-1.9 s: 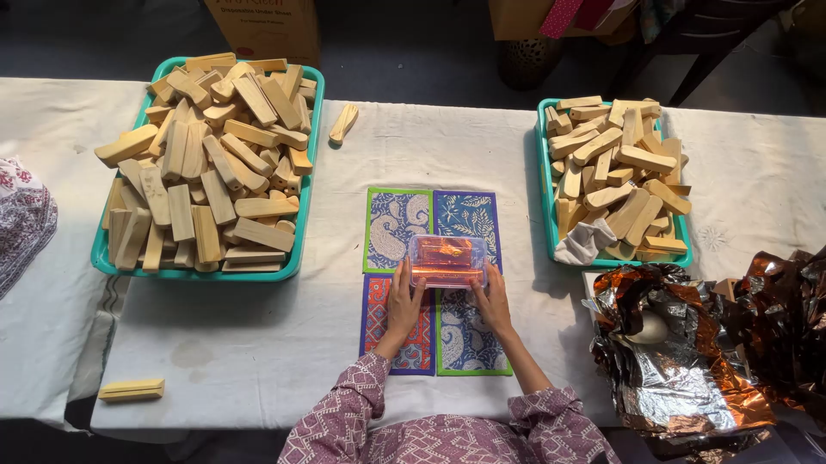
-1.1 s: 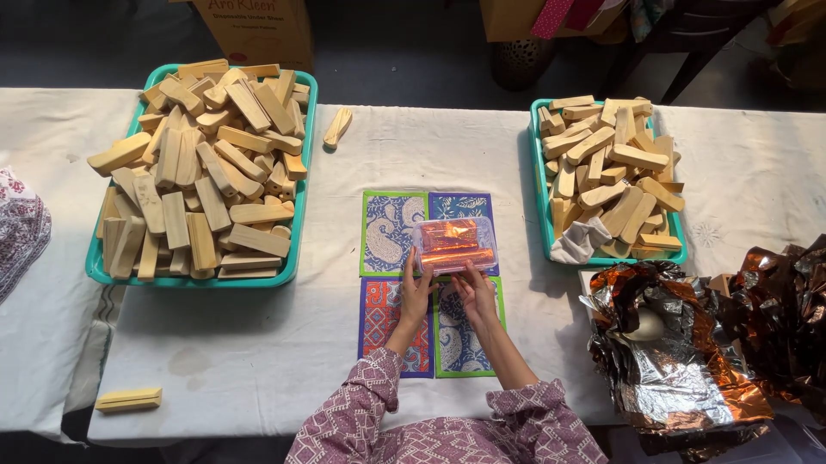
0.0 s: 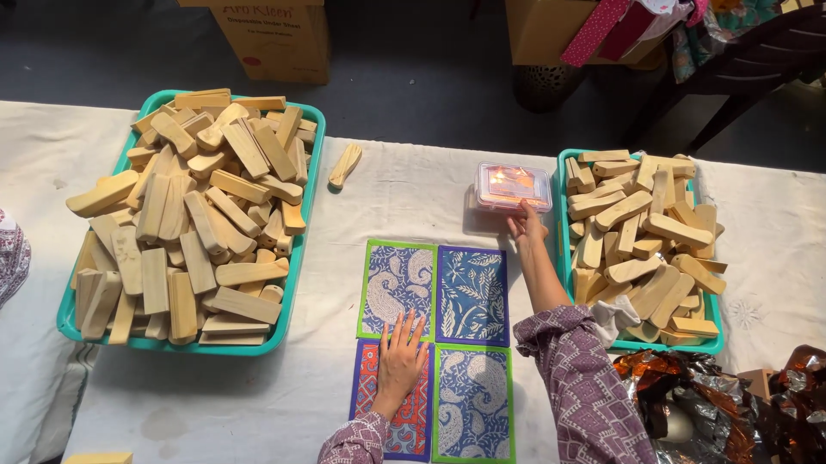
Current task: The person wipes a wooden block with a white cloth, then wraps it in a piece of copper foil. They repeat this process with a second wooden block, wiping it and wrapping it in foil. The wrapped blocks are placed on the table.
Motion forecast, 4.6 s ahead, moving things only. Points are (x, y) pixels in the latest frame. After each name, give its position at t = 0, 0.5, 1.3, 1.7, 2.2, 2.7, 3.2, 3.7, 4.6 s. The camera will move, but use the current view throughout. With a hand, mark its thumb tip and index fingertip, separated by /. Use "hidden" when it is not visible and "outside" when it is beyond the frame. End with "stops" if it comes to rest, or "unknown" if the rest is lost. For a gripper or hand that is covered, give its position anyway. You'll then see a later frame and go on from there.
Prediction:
clear plastic box with copper foil: (514, 188) (521, 176) (518, 175) (517, 177) (516, 175) (522, 170) stops
curved wooden block: (345, 165) (345, 165) (345, 165) (345, 165) (345, 165) (345, 165) (352, 168) (350, 172) (429, 335)
left hand: (427, 344)/(422, 316) (425, 339)/(421, 312) (424, 344)/(419, 316) (424, 347)/(419, 319) (424, 347)/(418, 318) (424, 347)/(419, 320) (422, 345)/(416, 319) (421, 346)/(415, 324) (422, 354)/(404, 327)
right hand: (523, 200)/(523, 210) (531, 187)/(528, 195) (528, 189)/(526, 195) (521, 190)/(524, 196) (523, 188)/(527, 195) (364, 197)/(349, 176) (351, 196)/(348, 193) (340, 214)/(341, 187) (442, 348)/(447, 341)

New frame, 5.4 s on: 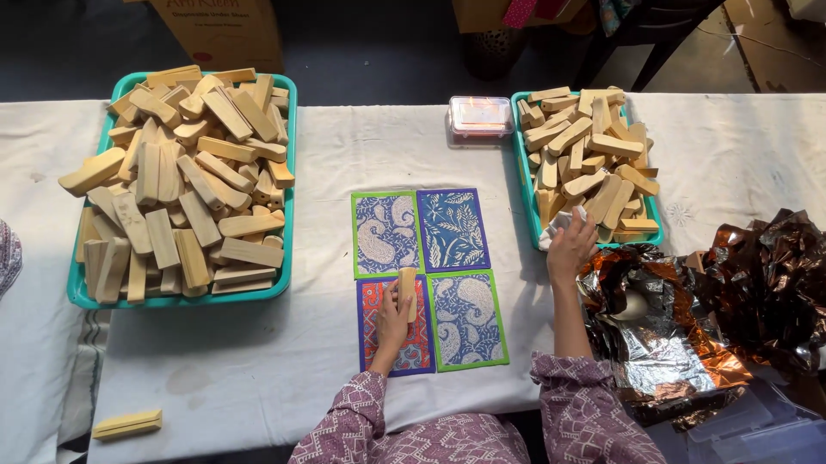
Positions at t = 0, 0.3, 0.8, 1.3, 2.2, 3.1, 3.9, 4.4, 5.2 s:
curved wooden block: (408, 294) (423, 299) (422, 289) (441, 277) (473, 294) (442, 288) (452, 256) (437, 269) (426, 257)
white wiping cloth: (560, 227) (565, 227) (552, 217) (524, 280) (460, 275) (466, 302) (454, 281) (464, 276) (453, 290)
left hand: (408, 296)/(396, 280) (423, 304)/(414, 289) (427, 299)/(413, 283) (445, 288)/(428, 270) (479, 317)/(451, 271) (441, 286)/(435, 275) (458, 292)/(445, 277) (439, 272)/(426, 259) (445, 281)/(404, 240)
right hand: (558, 228)/(577, 207) (565, 230)/(575, 217) (585, 238)/(584, 235) (556, 263)/(544, 252) (470, 261)/(474, 251) (456, 282)/(449, 283) (459, 265)/(460, 256) (472, 255)/(464, 250) (451, 267)/(442, 263)

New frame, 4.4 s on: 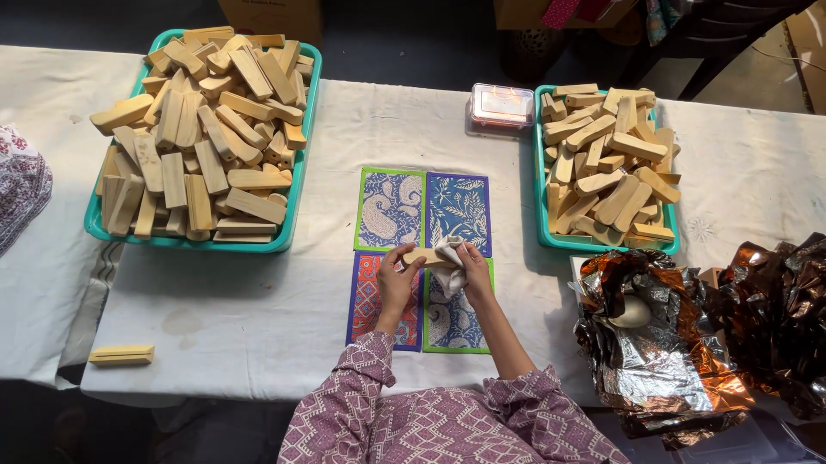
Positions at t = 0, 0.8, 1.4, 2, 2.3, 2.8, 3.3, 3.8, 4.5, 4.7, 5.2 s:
curved wooden block: (423, 256) (409, 243) (421, 244) (429, 259) (438, 255) (418, 260) (450, 261) (428, 246) (444, 257) (438, 268) (438, 268)
white wiping cloth: (449, 264) (436, 277) (428, 263) (451, 254) (447, 242) (434, 276) (462, 243) (436, 264) (571, 196) (558, 202) (565, 196)
left hand: (423, 259)/(412, 244) (429, 268)/(391, 224) (445, 279)/(412, 237) (443, 273)/(425, 249) (447, 279)/(438, 251) (413, 254)/(413, 242) (450, 292)/(445, 264) (419, 255)/(408, 240) (412, 270)/(407, 255) (401, 273)/(396, 261) (405, 271)/(404, 260)
right hand: (460, 245)/(454, 240) (438, 255)/(430, 251) (441, 252)/(438, 242) (457, 246)/(454, 241) (454, 246)/(447, 241) (436, 265)/(427, 265) (467, 246)/(463, 245) (445, 257)/(438, 254) (577, 196)/(590, 188) (555, 205)/(571, 196) (561, 200)/(575, 190)

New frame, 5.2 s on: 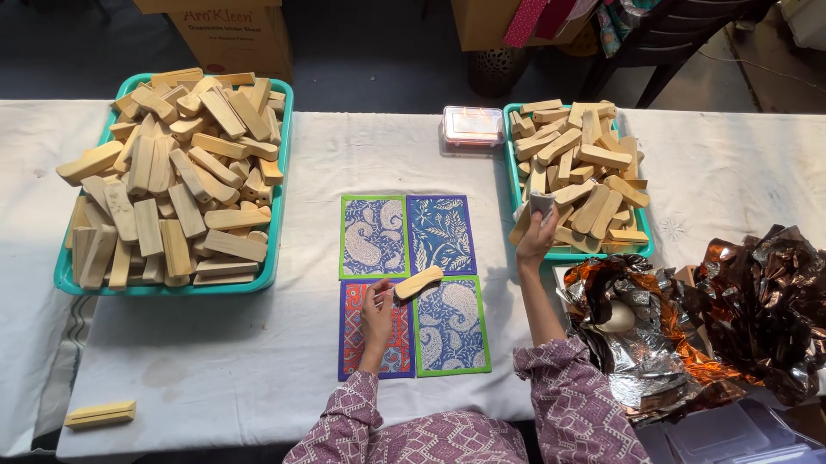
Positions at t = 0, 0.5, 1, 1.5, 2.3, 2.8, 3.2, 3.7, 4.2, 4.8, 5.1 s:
white wiping cloth: (538, 206) (430, 273) (427, 275) (447, 258) (418, 278) (419, 269) (412, 289) (446, 249) (433, 271) (419, 261) (423, 259)
pale wooden block: (521, 227) (427, 272) (421, 293) (451, 293) (413, 290) (424, 273) (393, 276) (435, 282) (422, 256) (397, 272) (422, 282)
left hand: (389, 291)/(387, 280) (434, 305)/(418, 274) (402, 279)/(408, 271) (441, 317)/(444, 297) (397, 277)/(395, 260) (427, 302)/(400, 269) (418, 308)/(370, 266) (428, 302)/(421, 282) (418, 300)/(407, 272) (401, 288)/(376, 271) (435, 305)/(427, 281)
right hand: (535, 211)/(547, 199) (432, 278)/(428, 272) (434, 278)/(426, 275) (462, 255)/(456, 254) (429, 278)/(423, 271) (429, 269)/(426, 260) (421, 291)/(415, 282) (453, 253)/(449, 246) (437, 274)/(434, 264) (432, 257)/(423, 254) (433, 255)/(422, 252)

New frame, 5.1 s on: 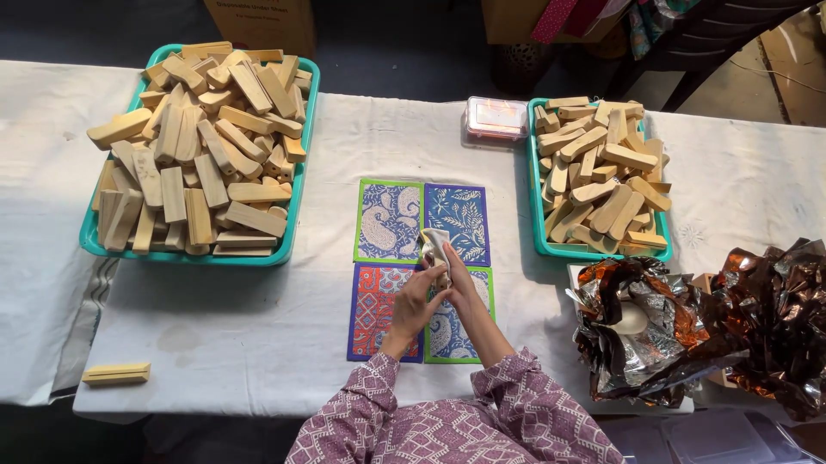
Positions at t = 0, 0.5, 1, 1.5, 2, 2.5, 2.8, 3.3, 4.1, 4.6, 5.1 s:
curved wooden block: (440, 264) (440, 264) (440, 264) (440, 264) (440, 264) (440, 264) (440, 264) (440, 264) (438, 238) (449, 255) (451, 259)
white wiping cloth: (436, 246) (425, 267) (446, 261) (452, 254) (437, 264) (496, 251) (596, 205) (587, 227) stops
pale wooden block: (435, 268) (419, 254) (434, 279) (442, 272) (429, 271) (436, 282) (405, 274) (401, 276) (406, 274) (403, 267) (398, 263)
left hand: (448, 291)/(442, 266) (437, 288)/(409, 248) (427, 289)/(421, 275) (439, 286)/(439, 274) (428, 275)/(401, 257) (418, 278)/(419, 272) (394, 283)/(395, 271) (402, 281)/(405, 273) (403, 273)/(411, 278) (395, 270)/(406, 262) (397, 259)/(405, 260)
right hand: (447, 243)/(436, 239) (430, 269)/(423, 260) (451, 258)/(448, 261) (450, 255)/(451, 249) (435, 269)/(434, 262) (501, 247)/(497, 250) (592, 213)/(614, 211) (515, 233)/(542, 208) (444, 250)/(452, 234) (461, 264)/(451, 249) (453, 255)/(448, 259)

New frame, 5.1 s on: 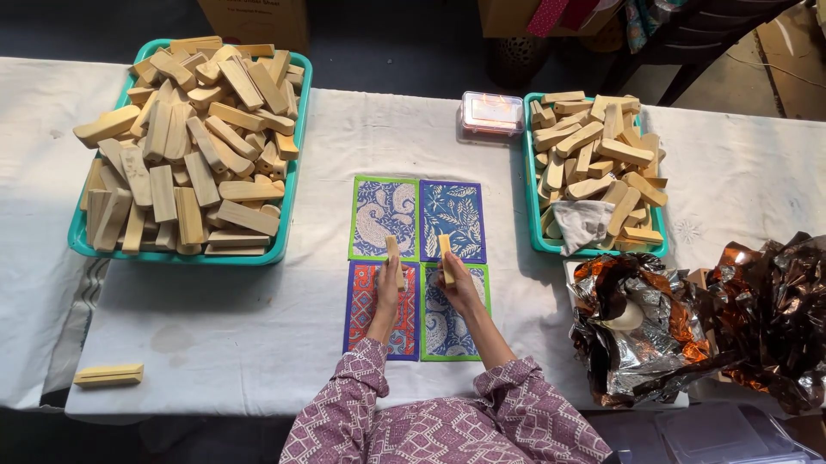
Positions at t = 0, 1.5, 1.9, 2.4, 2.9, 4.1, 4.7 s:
curved wooden block: (447, 259) (434, 268) (436, 255) (432, 260) stops
pale wooden block: (395, 262) (423, 268) (420, 259) stops
left hand: (393, 257)/(402, 259) (426, 266)/(418, 256) (428, 273)/(402, 244) (430, 273)/(428, 241) (412, 274)/(410, 253) stops
right hand: (450, 253)/(445, 257) (432, 254)/(422, 254) (430, 258)/(436, 240) (439, 270)/(433, 250) (440, 265)/(432, 249) (439, 269)/(436, 252) (438, 271)/(439, 247)

